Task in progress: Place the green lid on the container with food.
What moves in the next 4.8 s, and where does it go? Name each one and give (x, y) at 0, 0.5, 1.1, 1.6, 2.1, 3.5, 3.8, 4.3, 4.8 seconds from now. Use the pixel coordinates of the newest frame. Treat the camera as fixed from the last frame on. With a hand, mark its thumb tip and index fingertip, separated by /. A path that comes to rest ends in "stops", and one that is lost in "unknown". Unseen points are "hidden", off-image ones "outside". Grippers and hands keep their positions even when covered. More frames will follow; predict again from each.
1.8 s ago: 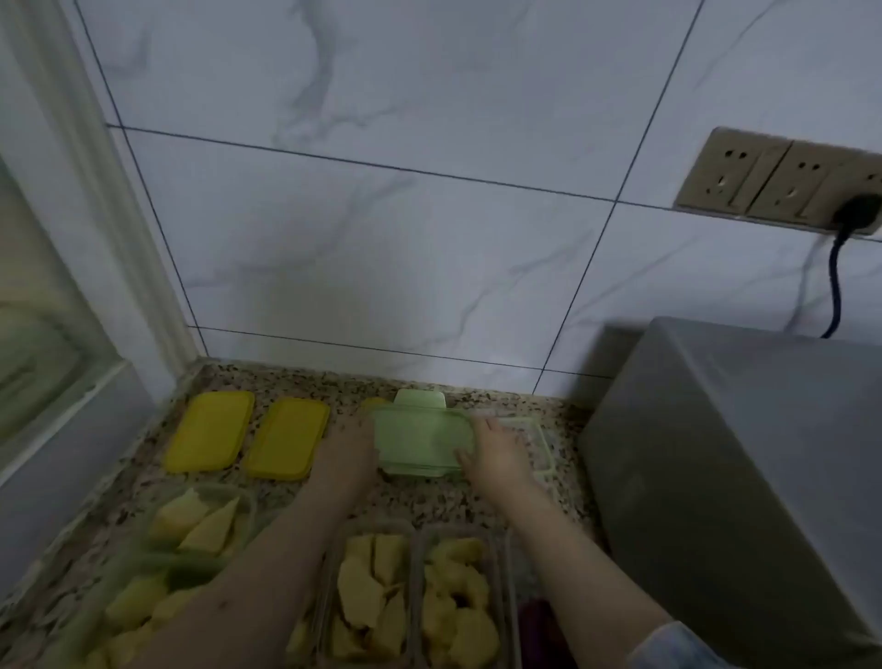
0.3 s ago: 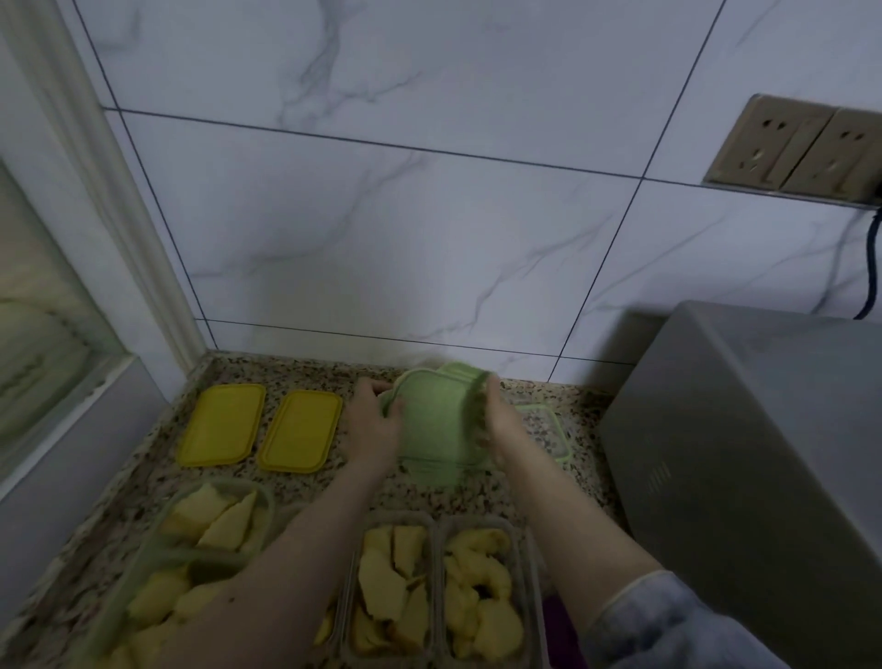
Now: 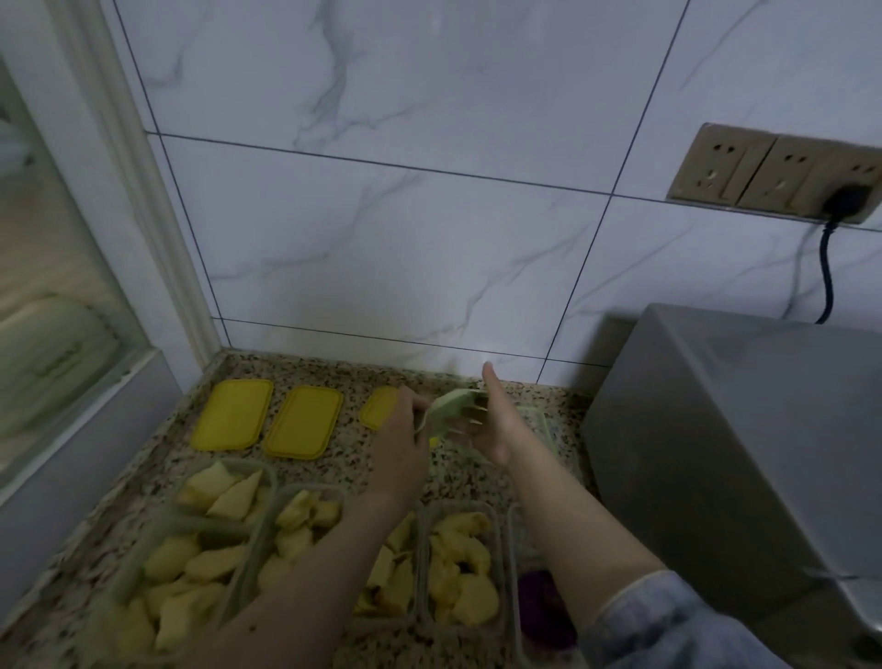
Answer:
green textured lid: (451, 411) (467, 433) (407, 472) (275, 517) (192, 536) (198, 546) (188, 550) (176, 555) (178, 556)
left hand: (433, 408)/(433, 415) (473, 484)/(469, 462) (337, 464)/(338, 483) (216, 500)/(206, 508) (137, 504)/(125, 510) (158, 516)/(141, 528) (143, 526)/(121, 532) (137, 528)/(109, 538) (137, 528)/(103, 537)
right hand: (479, 366)/(451, 398) (477, 423)/(473, 424) (443, 466)/(430, 462) (311, 528)/(320, 513) (224, 553)/(273, 534) (223, 571)/(249, 568) (206, 580)/(223, 571) (211, 558)/(225, 573) (215, 543)/(221, 529)

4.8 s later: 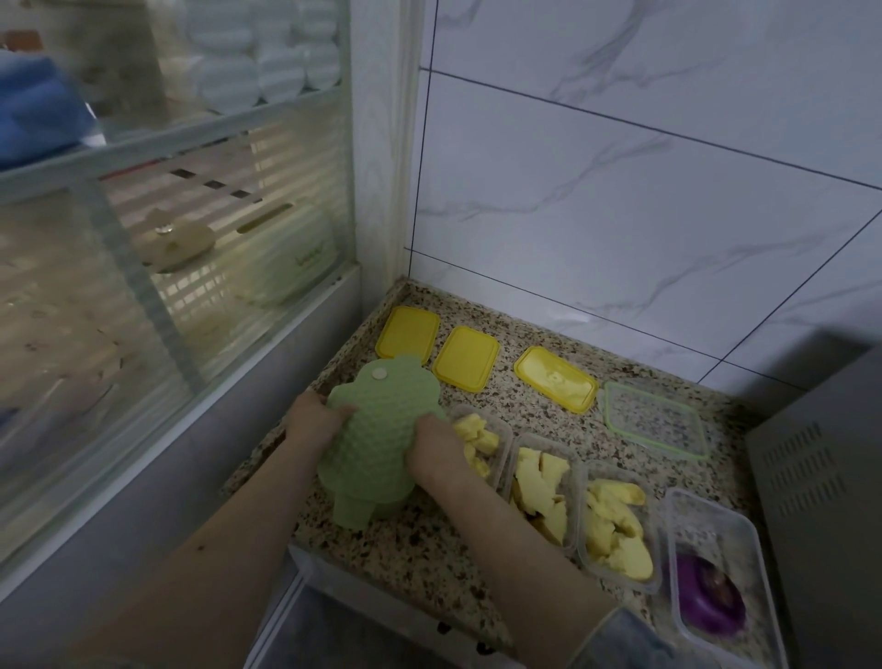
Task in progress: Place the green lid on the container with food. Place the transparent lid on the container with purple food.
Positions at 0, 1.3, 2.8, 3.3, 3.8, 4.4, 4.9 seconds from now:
green textured lid: (382, 435) (373, 430) (386, 433) (387, 435) (385, 436) (357, 424) (357, 424)
left hand: (355, 403)/(325, 403) (338, 399)/(334, 411) (342, 515)/(367, 399) (348, 509)/(370, 390) (338, 512)/(371, 392) (447, 408)/(445, 381) (582, 415)/(580, 397)
right hand: (417, 433)/(415, 425) (387, 436)/(430, 411) (390, 393)/(407, 356) (384, 392)/(405, 359) (385, 389)/(408, 359) (468, 385)/(482, 358) (648, 415)/(656, 398)

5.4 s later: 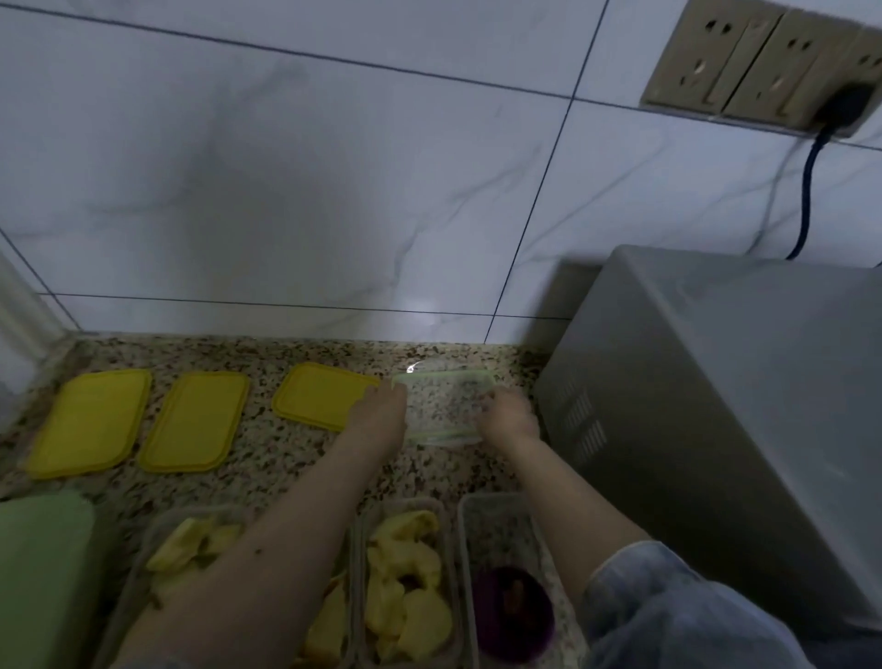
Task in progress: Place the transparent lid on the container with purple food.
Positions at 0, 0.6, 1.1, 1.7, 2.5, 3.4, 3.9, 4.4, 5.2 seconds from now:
transparent lid with green rim: (445, 404) (443, 402) (449, 385) (443, 423) (501, 551) (507, 582) (514, 588) (516, 586) (511, 570)
clear container with purple onion: (510, 586) (510, 586) (510, 586) (510, 586) (510, 586) (512, 614) (518, 620) (520, 616) (513, 599)
left hand: (397, 420)/(401, 383) (412, 399)/(392, 382) (425, 387)/(411, 393) (457, 523)/(440, 458) (465, 567)/(454, 585) (474, 591)/(468, 611) (485, 600)/(478, 624) (490, 603)/(453, 567) (489, 587)/(463, 576)
right hand: (481, 407)/(490, 392) (476, 409)/(498, 392) (473, 336)/(462, 349) (462, 412)/(459, 412) (554, 530)/(560, 560) (541, 577)/(567, 560) (555, 586)/(573, 553) (556, 585)/(574, 555) (530, 563)/(542, 558)

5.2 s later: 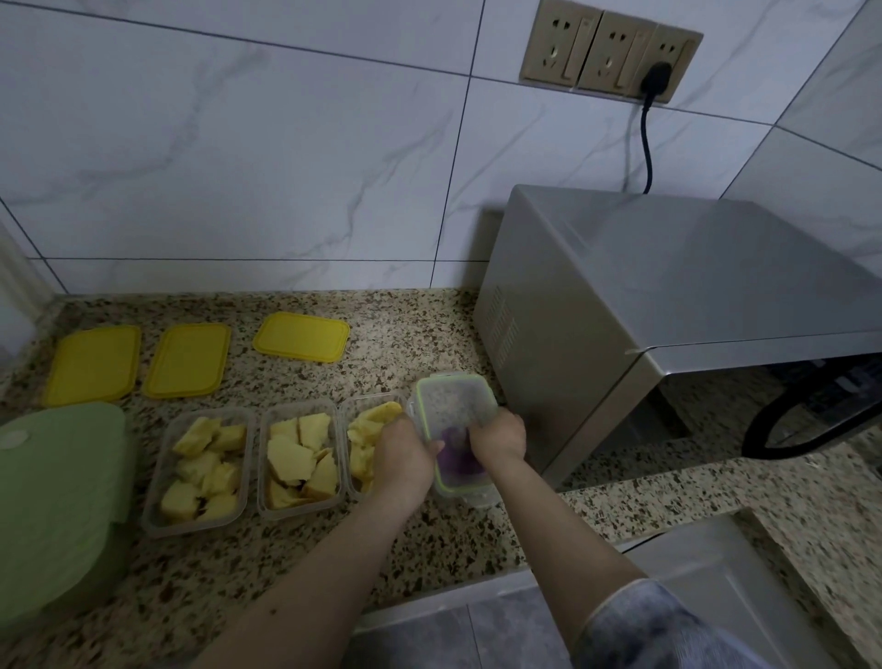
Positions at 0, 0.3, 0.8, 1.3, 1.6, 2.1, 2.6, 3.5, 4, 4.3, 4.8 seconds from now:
transparent lid with green rim: (459, 432) (451, 412) (434, 375) (430, 366) (430, 365) (431, 353) (431, 352) (437, 357) (435, 354) stops
clear container with purple onion: (460, 446) (453, 427) (435, 389) (432, 379) (431, 378) (432, 366) (432, 365) (436, 367) (434, 365) (433, 362) (437, 357)
left hand: (442, 439)/(423, 437) (437, 420)/(417, 419) (418, 377)/(399, 384) (415, 371)/(396, 368) (415, 369)/(396, 368) (411, 358)/(401, 364) (410, 355)/(409, 360) (426, 332)/(424, 305) (423, 342)/(421, 297) (416, 344)/(420, 325) (287, 366)/(295, 337)
right hand: (473, 424)/(483, 427) (466, 404)/(472, 402) (455, 361)/(455, 368) (438, 360)/(450, 361) (429, 358)/(448, 361) (431, 348)/(449, 351) (433, 349)/(454, 349) (440, 402)/(442, 356) (445, 389)/(444, 348) (442, 390)/(443, 352) (375, 371)/(368, 342)

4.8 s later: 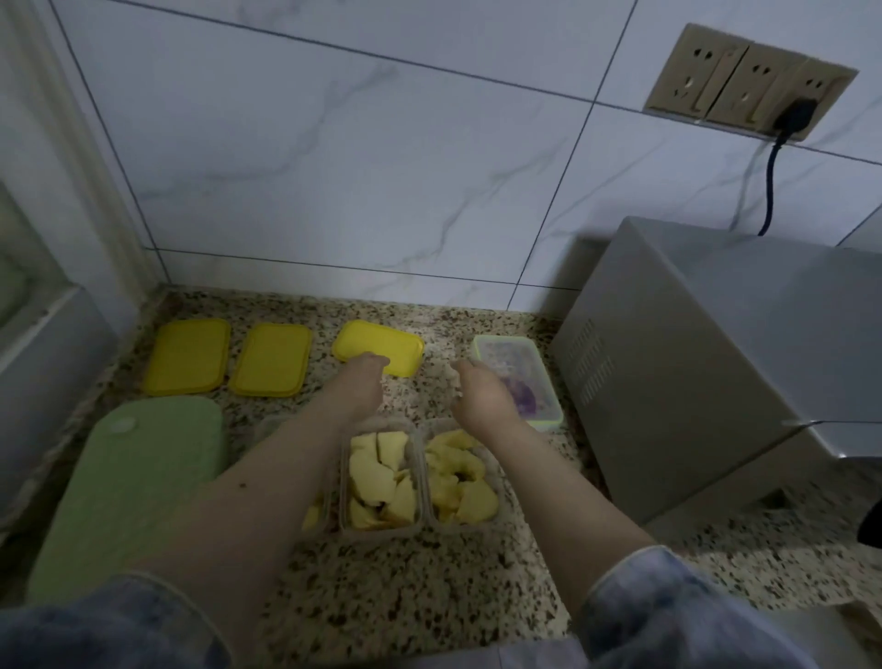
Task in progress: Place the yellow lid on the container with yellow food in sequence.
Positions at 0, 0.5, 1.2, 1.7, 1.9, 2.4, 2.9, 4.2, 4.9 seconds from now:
yellow rectangular lid: (378, 346) (382, 347) (386, 354) (381, 326) (392, 332) (433, 382) (456, 439) (461, 473) (497, 501)
clear container with yellow food slices: (460, 477) (460, 477) (460, 477) (460, 477) (460, 477) (460, 477) (460, 477) (462, 486) (497, 515)
left hand: (373, 380)/(381, 350) (342, 360)/(346, 333) (350, 351)/(339, 328) (359, 315)/(353, 315) (377, 330)/(377, 331) (447, 440)/(429, 417) (422, 424)/(410, 413) (420, 451)/(420, 458) (464, 475)/(460, 490)
right hand: (463, 397)/(455, 365) (414, 371)/(418, 352) (413, 356)/(419, 359) (420, 317)/(418, 338) (440, 307)/(416, 330) (447, 368)/(457, 362) (470, 422)/(480, 417) (494, 460)/(495, 460) (523, 500)/(527, 501)

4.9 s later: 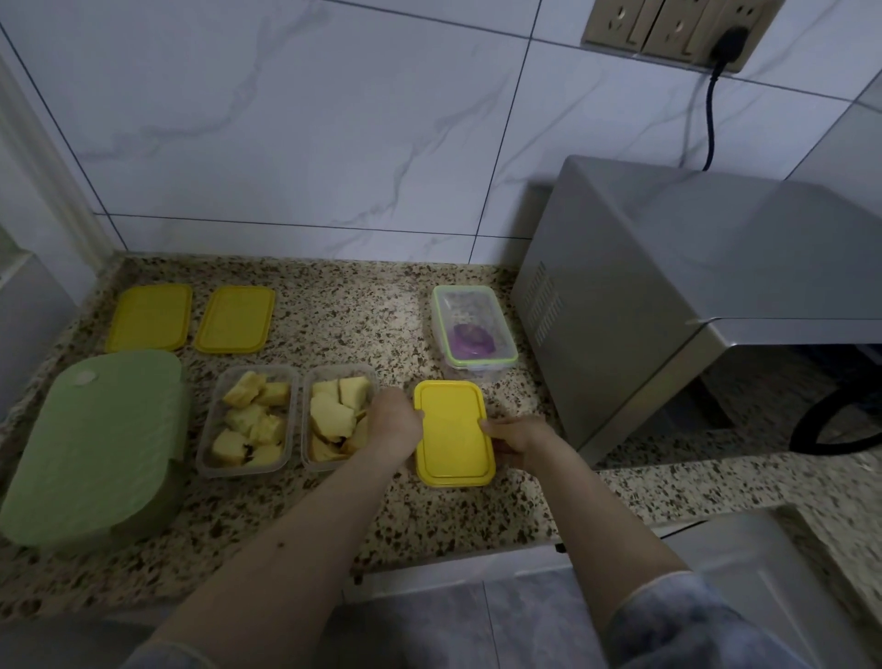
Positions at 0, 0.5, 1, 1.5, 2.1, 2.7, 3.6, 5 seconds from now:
left hand: (420, 411)/(415, 422) (422, 414)/(415, 422) (439, 473)/(431, 377) (433, 475)/(433, 376) (427, 446)/(430, 381) (425, 450)/(428, 383) (283, 353)/(279, 334) (270, 333)/(216, 317)
right hand: (476, 429)/(483, 432) (473, 426)/(484, 434) (468, 477)/(470, 382) (469, 470)/(462, 372) (481, 465)/(473, 385) (480, 462)/(472, 386) (349, 347)/(339, 312) (291, 313)/(290, 297)

